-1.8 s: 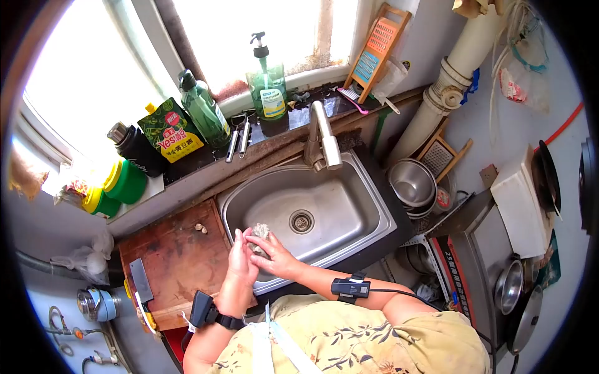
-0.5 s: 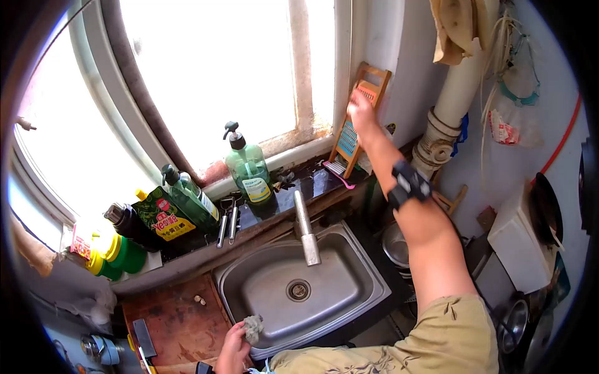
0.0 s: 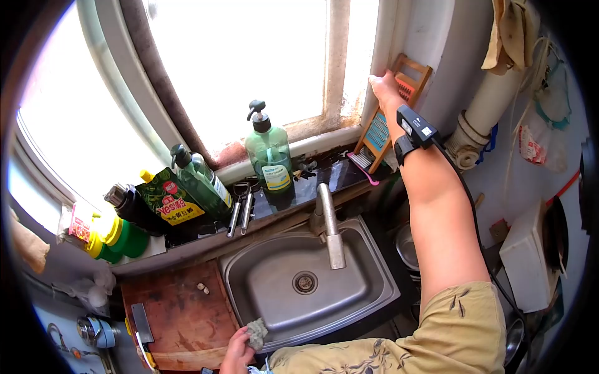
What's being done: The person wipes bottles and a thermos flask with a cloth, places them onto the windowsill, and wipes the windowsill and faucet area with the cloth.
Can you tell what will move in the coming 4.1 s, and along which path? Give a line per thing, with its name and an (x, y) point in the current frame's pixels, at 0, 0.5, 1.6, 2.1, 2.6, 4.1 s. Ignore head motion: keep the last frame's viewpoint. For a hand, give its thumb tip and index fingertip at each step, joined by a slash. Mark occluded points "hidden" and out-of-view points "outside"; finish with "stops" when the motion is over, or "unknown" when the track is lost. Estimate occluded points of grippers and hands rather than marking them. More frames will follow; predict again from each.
grey cleaning cloth: (256, 334) (259, 332) (259, 333) (174, 250) (166, 196) (163, 203)
sliding window sash: (262, 70) (259, 80) (260, 79) (258, 81) (259, 82) (241, 58)
left hand: (249, 333)/(251, 325) (253, 333)/(256, 324) (252, 331)/(254, 324) (168, 239)/(151, 215) (155, 174)/(150, 176) (153, 176)/(150, 178)
right hand: (369, 77)/(378, 72) (360, 77)/(372, 81) (359, 77)/(375, 75) (357, 76)/(372, 76) (356, 76)/(370, 74) (337, 82)/(356, 77)

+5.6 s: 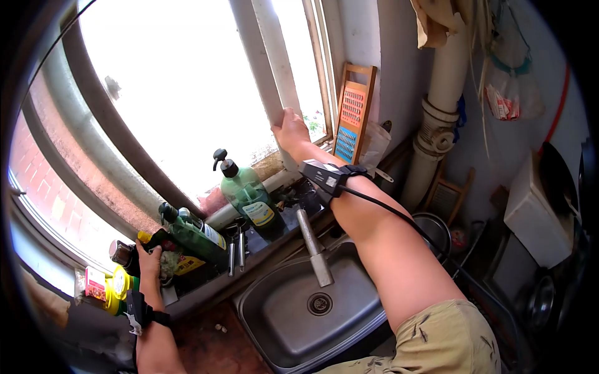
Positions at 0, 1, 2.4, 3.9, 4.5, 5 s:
grey cleaning cloth: (168, 266) (325, 325) (313, 188) (265, 244) (254, 244) (234, 309)
sliding window sash: (168, 103) (192, 173) stops
left hand: (158, 246)/(137, 235) (293, 332)/(305, 330) (290, 357)/(298, 357) outside outside outside
right hand: (273, 128)/(286, 114) (329, 325)/(323, 317) (319, 201)/(317, 197) (272, 249)/(271, 237) (265, 248)/(256, 241) (242, 302)/(228, 295)

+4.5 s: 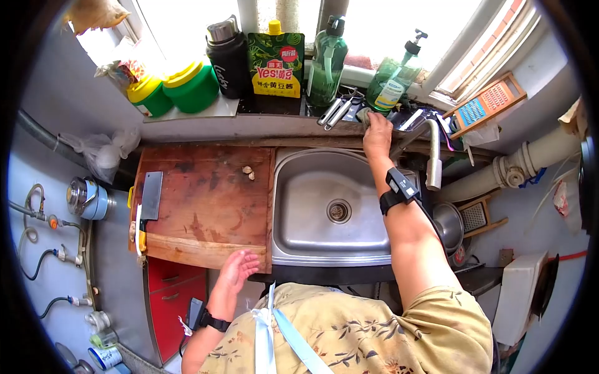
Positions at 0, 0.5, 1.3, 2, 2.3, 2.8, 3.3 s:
grey cleaning cloth: (365, 116) (305, 158) (308, 150) (311, 111) stops
left hand: (242, 252)/(250, 251) (231, 251)/(237, 250) (227, 253)/(234, 252) (213, 259)/(219, 258) (215, 257)/(222, 257) (222, 249)/(228, 248) (227, 250)/(234, 250)
right hand: (372, 125)/(369, 114) (320, 155)/(312, 140) (321, 142)/(313, 130) (306, 87)/(323, 81) (303, 87)/(320, 81) (305, 90)/(321, 81) (303, 92)/(321, 80)

